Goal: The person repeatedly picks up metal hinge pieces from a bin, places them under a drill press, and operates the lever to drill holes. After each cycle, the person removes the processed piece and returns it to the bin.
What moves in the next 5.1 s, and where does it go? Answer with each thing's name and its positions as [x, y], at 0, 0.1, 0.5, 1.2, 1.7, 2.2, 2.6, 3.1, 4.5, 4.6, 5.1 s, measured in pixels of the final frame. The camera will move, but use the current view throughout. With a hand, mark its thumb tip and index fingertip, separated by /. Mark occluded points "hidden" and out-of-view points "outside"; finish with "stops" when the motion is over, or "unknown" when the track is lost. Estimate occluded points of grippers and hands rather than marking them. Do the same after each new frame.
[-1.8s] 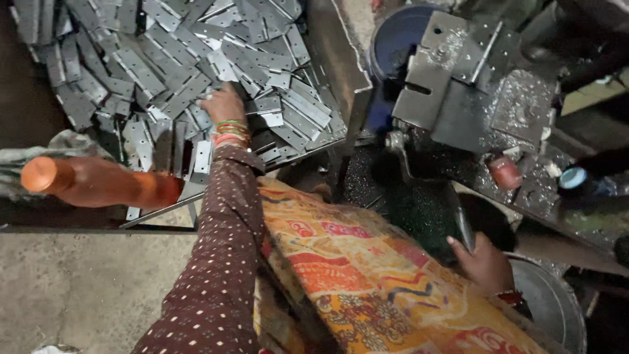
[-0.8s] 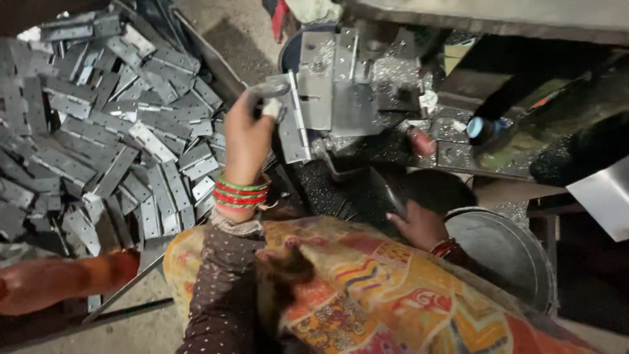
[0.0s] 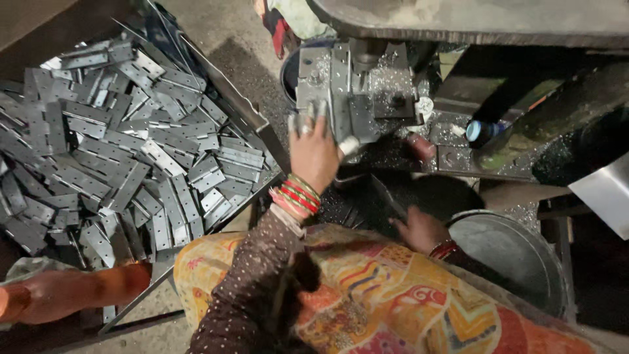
drill press lever handle: [374, 180] [374, 181] [375, 179] [380, 176] [377, 176] [376, 183] [380, 193] [377, 180] [377, 177] [378, 179] [375, 190]
steel hinge: [332, 116] [337, 119] [353, 111] [354, 90] [353, 83] [354, 82] [361, 75] [359, 128] [354, 108] [354, 109] [354, 115]
left hand: [347, 143]/[327, 125] [356, 153]/[337, 137] [365, 132]/[350, 125] [356, 125]/[351, 114] [358, 127]/[353, 123] [354, 127]/[351, 122] [357, 112]/[355, 110] [357, 155]/[352, 146] [360, 140]/[350, 125] stops

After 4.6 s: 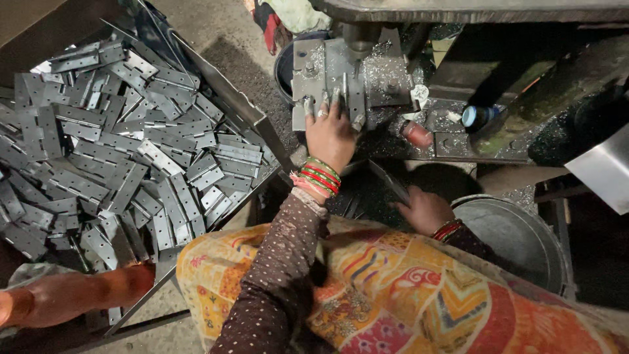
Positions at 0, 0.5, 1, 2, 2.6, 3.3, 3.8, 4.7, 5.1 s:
drill press lever handle: [374, 166] [372, 177] [371, 170] [380, 165] [387, 161] [381, 163] [380, 162] [384, 163] [379, 168]
steel hinge: [345, 95] [345, 102] [341, 75] [348, 46] [334, 54] stops
steel hinge: hidden hidden hidden hidden [155, 225] [155, 225] [135, 204] [130, 200] [54, 218]
left hand: [355, 127]/[343, 112] [351, 129]/[343, 117] [348, 117]/[344, 111] [344, 85]/[344, 88] [237, 153]/[225, 145] [194, 183]/[178, 180] [196, 177]/[177, 172] [204, 168]/[192, 162] [201, 177]/[185, 161]
right hand: [395, 204]/[412, 198] [391, 213]/[406, 207] [391, 211]/[404, 205] [396, 206]/[415, 203] [410, 202]/[430, 200] [400, 203]/[422, 203] [398, 201]/[420, 201] [400, 201]/[419, 201] [394, 205]/[411, 202]

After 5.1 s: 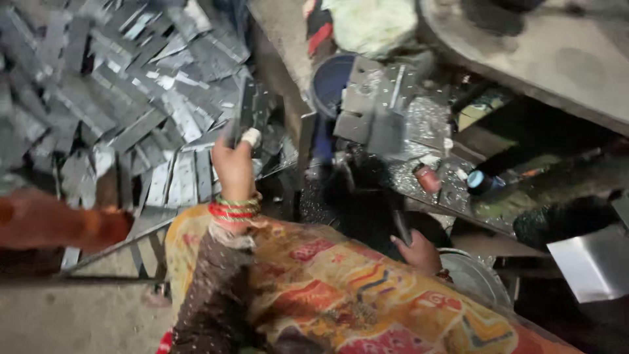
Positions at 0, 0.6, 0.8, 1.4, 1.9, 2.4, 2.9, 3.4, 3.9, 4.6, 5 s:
drill press lever handle: [391, 201] [390, 196] [393, 194] [380, 208] [391, 202] [383, 205] [383, 201] [390, 196] stops
steel hinge: [248, 110] [446, 121] [442, 131] [439, 131] [437, 110] [437, 115] [434, 99] [430, 94] [430, 100] [441, 118] [407, 137]
left hand: [251, 137]/[243, 114] [406, 160]/[391, 141] [410, 162]/[399, 147] [402, 161]/[397, 153] [404, 147]/[400, 136] [404, 147]/[398, 140] [406, 134]/[404, 131] [402, 132]/[397, 129] [404, 139]/[404, 132] [414, 141]/[417, 128] [393, 152]/[378, 125]
right hand: [393, 238]/[407, 241] [396, 238]/[413, 242] [400, 234]/[419, 238] [386, 249]/[399, 248] [392, 245]/[408, 248] [389, 242]/[400, 246] [388, 243]/[400, 242] [396, 239]/[412, 245] [396, 240]/[411, 244] [400, 236]/[413, 242] [402, 236]/[416, 242]

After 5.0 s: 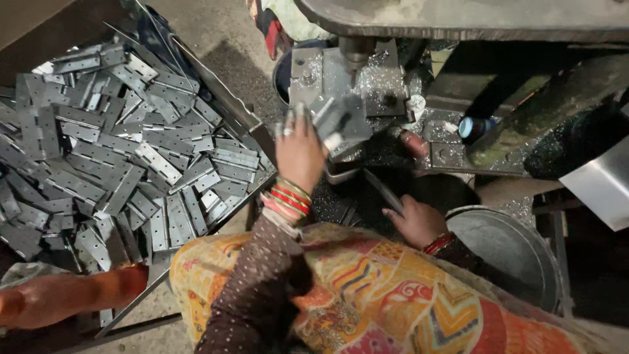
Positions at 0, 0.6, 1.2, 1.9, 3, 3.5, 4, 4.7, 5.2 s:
steel hinge: [330, 120] [346, 102] [340, 86] [343, 76] [337, 62] stops
steel hinge: hidden hidden hidden hidden [191, 184] [191, 175] [206, 130] [320, 132] [344, 111]
left hand: [332, 136]/[308, 116] [352, 128]/[343, 109] [346, 118]/[338, 104] [352, 118]/[345, 109] [209, 170]/[192, 163] [205, 188]/[195, 181] [222, 149]/[202, 122] [332, 163]/[316, 138] [351, 137]/[343, 124]

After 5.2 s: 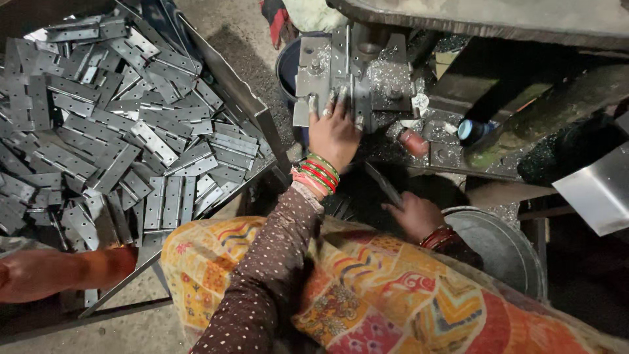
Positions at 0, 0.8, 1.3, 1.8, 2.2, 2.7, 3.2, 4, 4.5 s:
steel hinge: [351, 98] [348, 82] [347, 79] [355, 65] [353, 72] [350, 56] [355, 118] [326, 99] [350, 93]
left hand: [356, 126]/[349, 112] [350, 112]/[347, 110] [349, 117]/[345, 112] [358, 106]/[356, 104] [353, 112]/[350, 111] [349, 95]/[347, 92] [348, 144]/[345, 134] [331, 116]/[307, 94] [351, 119]/[343, 108]

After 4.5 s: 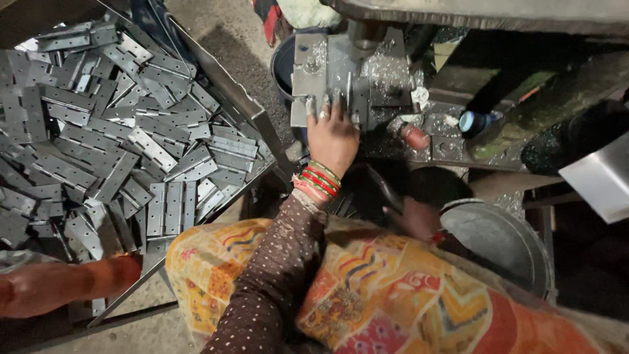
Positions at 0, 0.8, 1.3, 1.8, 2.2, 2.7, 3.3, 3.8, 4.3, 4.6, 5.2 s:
steel hinge: [349, 96] [343, 95] [345, 82] [346, 64] [348, 67] [342, 62] [336, 56] stops
steel hinge: hidden hidden hidden hidden hidden hidden [188, 159] [185, 150] [166, 156] [240, 128] [339, 107]
left hand: [351, 123]/[343, 112] [348, 124]/[338, 117] [350, 110]/[344, 101] [350, 100]/[345, 92] [351, 106]/[346, 106] [344, 111]/[342, 111] [206, 163]/[179, 150] [188, 152]/[185, 148] [155, 169]/[134, 155] [248, 159]/[243, 140] [339, 143]/[329, 119]

